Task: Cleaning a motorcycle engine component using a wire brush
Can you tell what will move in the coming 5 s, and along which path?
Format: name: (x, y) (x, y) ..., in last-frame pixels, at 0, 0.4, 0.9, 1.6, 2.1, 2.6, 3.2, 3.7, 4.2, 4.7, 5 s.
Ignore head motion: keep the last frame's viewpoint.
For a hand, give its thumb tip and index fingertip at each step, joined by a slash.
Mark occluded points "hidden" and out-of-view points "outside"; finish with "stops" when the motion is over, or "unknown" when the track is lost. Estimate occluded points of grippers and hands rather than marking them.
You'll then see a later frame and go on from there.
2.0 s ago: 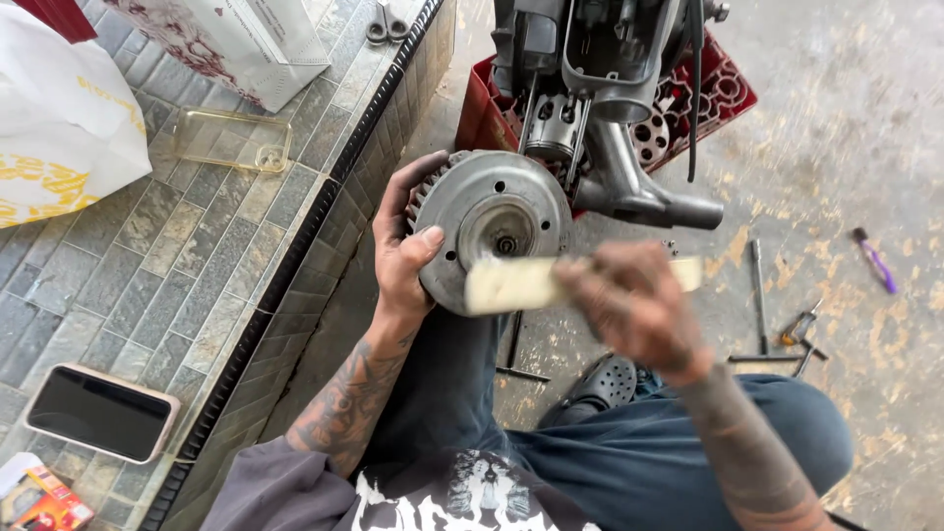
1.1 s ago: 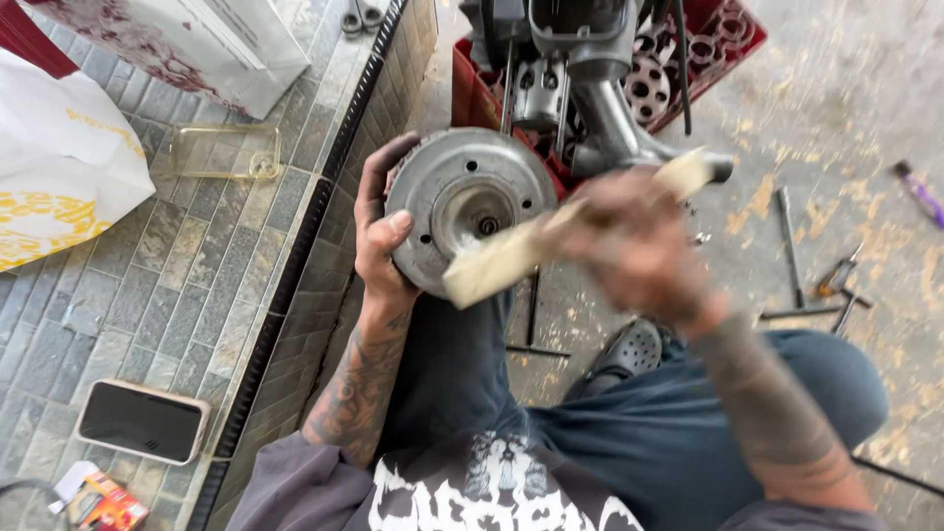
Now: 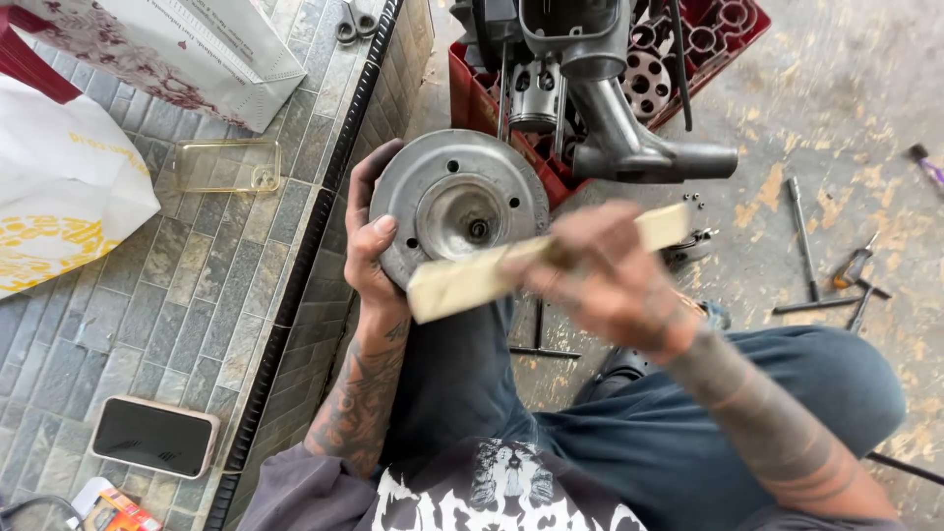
wooden-handled wire brush: (549, 261) (537, 268) (568, 233) (589, 189) (576, 166) (704, 108) (605, 179) (579, 210) (639, 143) (590, 183) (585, 201)
left hand: (389, 226)/(391, 142) (400, 228)/(401, 141) (403, 222)/(407, 140) (399, 223)/(403, 144) (392, 232)/(390, 144) (384, 232)/(385, 151) (403, 235)/(401, 151) (404, 234)/(395, 147) (411, 231)/(403, 149) (408, 235)/(403, 151) (408, 238)/(400, 154)
right hand: (558, 254)/(525, 231) (517, 291)/(521, 278) (557, 236)/(543, 216) (584, 202)/(567, 178) (596, 198)/(577, 153) (702, 137)/(710, 93) (619, 119)/(618, 148) (597, 154)/(595, 169) (632, 116)/(629, 144) (584, 145)/(601, 156) (590, 159)/(614, 157)

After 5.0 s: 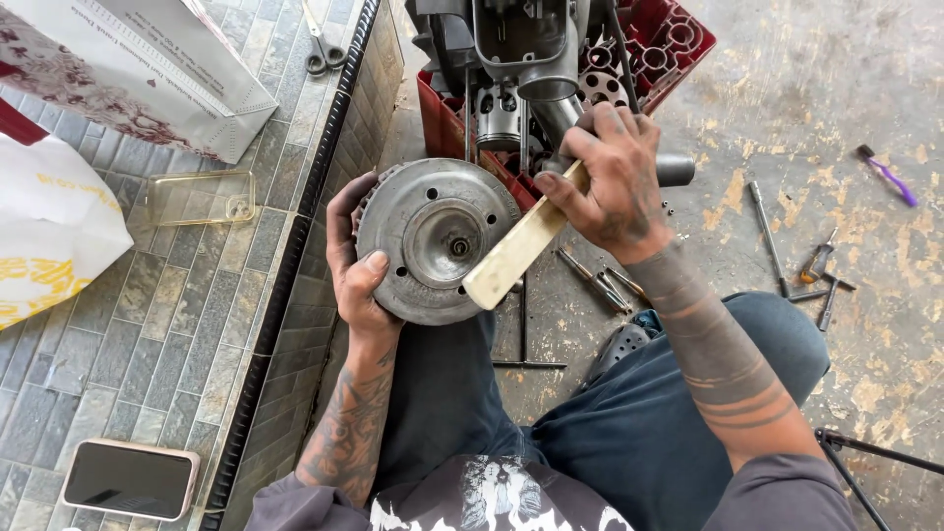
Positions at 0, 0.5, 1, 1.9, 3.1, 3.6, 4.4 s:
wooden-handled wire brush: (550, 217) (555, 219) (573, 193) (573, 189) (526, 255) (593, 170) (532, 240)
left hand: (380, 260)/(370, 181) (377, 261)/(366, 178) (372, 252)/(364, 173) (374, 250)/(366, 172) (375, 252)/(369, 176) (367, 260)/(351, 175) (372, 253)/(364, 176)
right hand: (550, 177)/(576, 174) (572, 146)/(588, 202) (615, 117)/(607, 176) (585, 171)/(618, 175) (558, 190)/(596, 201) (596, 164)/(631, 158) (556, 206)/(599, 201)

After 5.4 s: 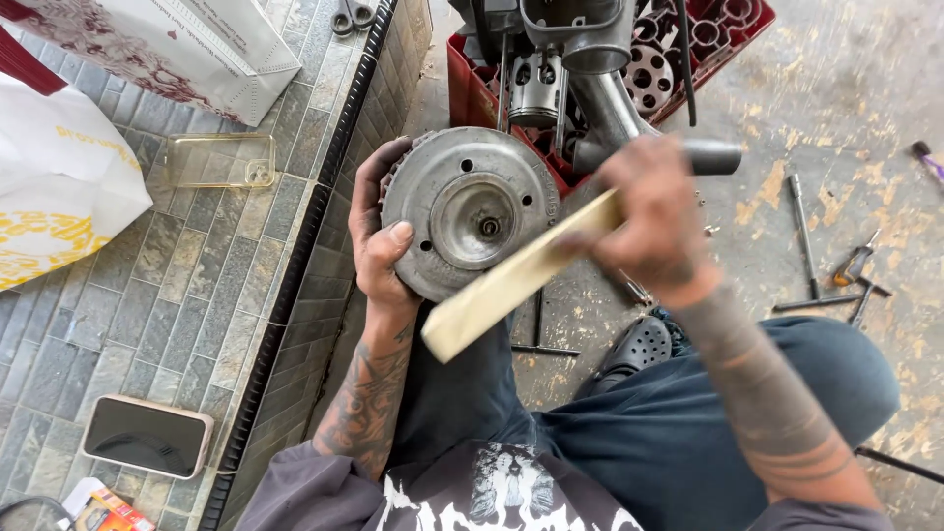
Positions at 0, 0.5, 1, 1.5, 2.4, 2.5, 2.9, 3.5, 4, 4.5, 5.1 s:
wooden-handled wire brush: (543, 258) (607, 179) (529, 260) (618, 164) (577, 205) (637, 158) (588, 188) (631, 192) (560, 232) (620, 190) (540, 260)
left hand: (406, 230)/(404, 141) (411, 235)/(407, 145) (404, 230)/(401, 141) (412, 230)/(408, 144) (409, 233)/(403, 145) (410, 232)/(402, 144) (406, 226)/(400, 143) (430, 233)/(415, 150) (404, 232)/(399, 147) (416, 233)/(407, 148) (416, 238)/(407, 152)
right hand: (574, 206)/(617, 191) (613, 177)/(659, 154) (573, 208)/(609, 180) (627, 151)/(665, 157) (600, 216)/(635, 178) (641, 172)/(685, 155) (619, 191)/(647, 181) (638, 204)/(671, 190) (619, 206)/(613, 162) (648, 187)/(645, 161) (593, 233)/(600, 176)

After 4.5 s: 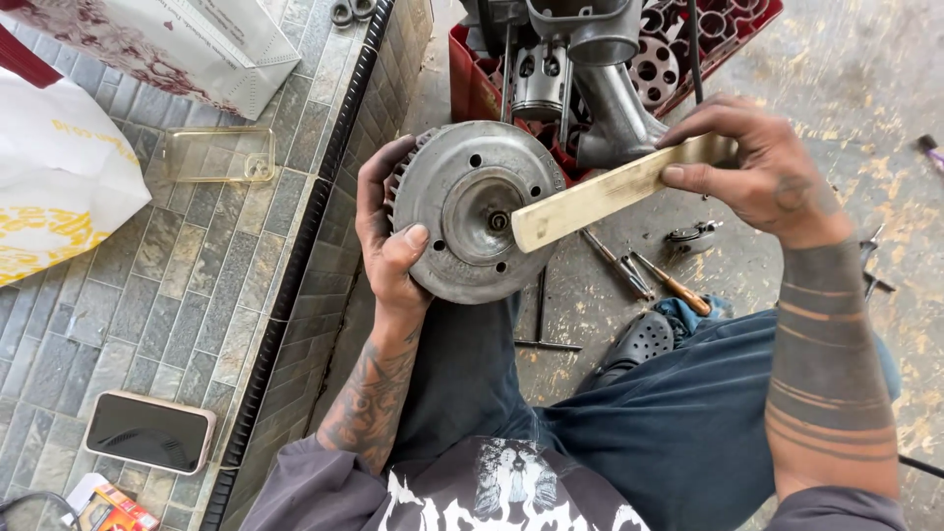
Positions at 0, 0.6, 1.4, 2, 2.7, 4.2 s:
wooden-handled wire brush: (624, 187) (542, 257) (601, 179) (585, 181) (613, 178) (535, 212)
left hand: (417, 228)/(408, 141) (417, 233)/(409, 146) (425, 227)/(408, 139) (428, 238)/(402, 151) (404, 241)/(386, 151) (390, 232)/(402, 149)
right hand: (653, 184)/(650, 158) (596, 231)/(604, 172) (644, 182)/(662, 142) (622, 187)/(639, 162) (646, 185)/(671, 149) (597, 196)/(623, 155)

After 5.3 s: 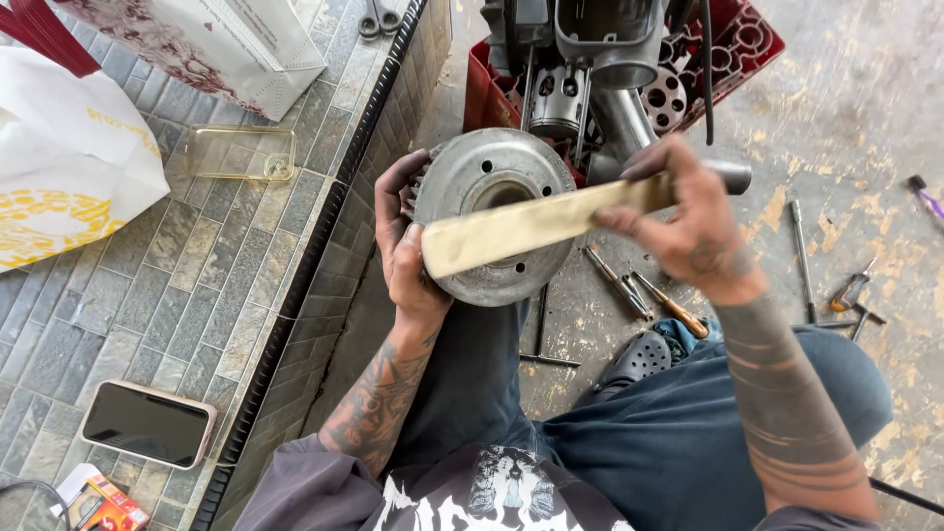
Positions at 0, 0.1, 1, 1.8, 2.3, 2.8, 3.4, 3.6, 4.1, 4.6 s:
wooden-handled wire brush: (550, 220) (577, 184) (565, 203) (542, 235) (607, 164) (602, 167) (548, 192) (625, 155) (555, 208) (618, 151)
left hand: (416, 233)/(418, 150) (423, 235)/(423, 152) (424, 229)/(428, 147) (423, 230)/(431, 152) (431, 228)/(432, 152) (428, 227)/(431, 151) (431, 232)/(430, 155) (432, 230)/(433, 151) (442, 227)/(445, 151) (434, 223)/(436, 153)
right hand: (618, 197)/(643, 164) (629, 189)/(656, 157) (607, 196)/(628, 162) (610, 194)/(638, 173) (648, 160)/(679, 141) (646, 158)/(673, 146) (616, 169)/(645, 149) (662, 153)/(688, 132) (623, 183)/(647, 155) (657, 149)/(683, 128)

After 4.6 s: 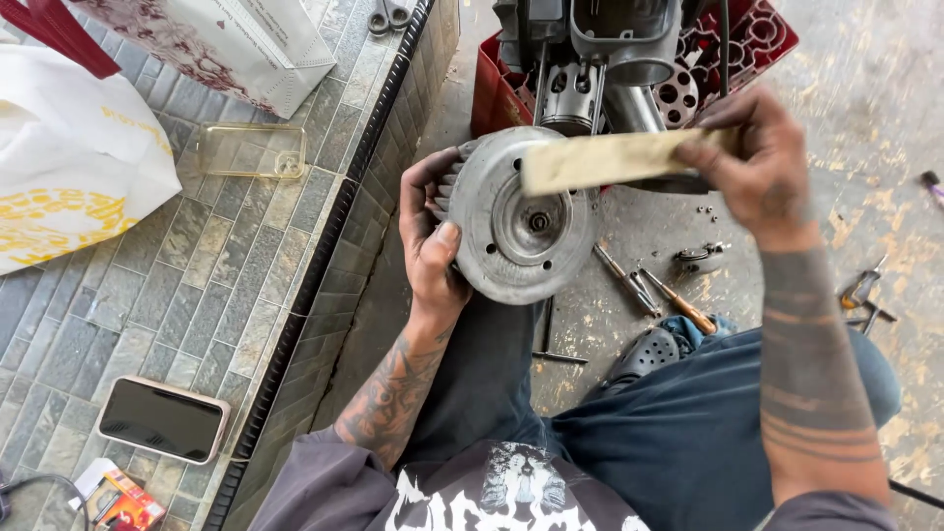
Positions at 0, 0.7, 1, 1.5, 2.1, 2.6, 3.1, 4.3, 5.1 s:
wooden-handled wire brush: (631, 156) (574, 204) (618, 166) (604, 176) (621, 164) (571, 228) (604, 176) (571, 223) (639, 160)
right hand: (670, 155)/(697, 134) (646, 167)/(670, 147) (662, 162)/(691, 140) (645, 167)/(673, 147) (651, 164)/(680, 147) (637, 197)/(664, 172) (658, 170)/(686, 155) (649, 181)/(673, 164) (677, 162)/(707, 148)

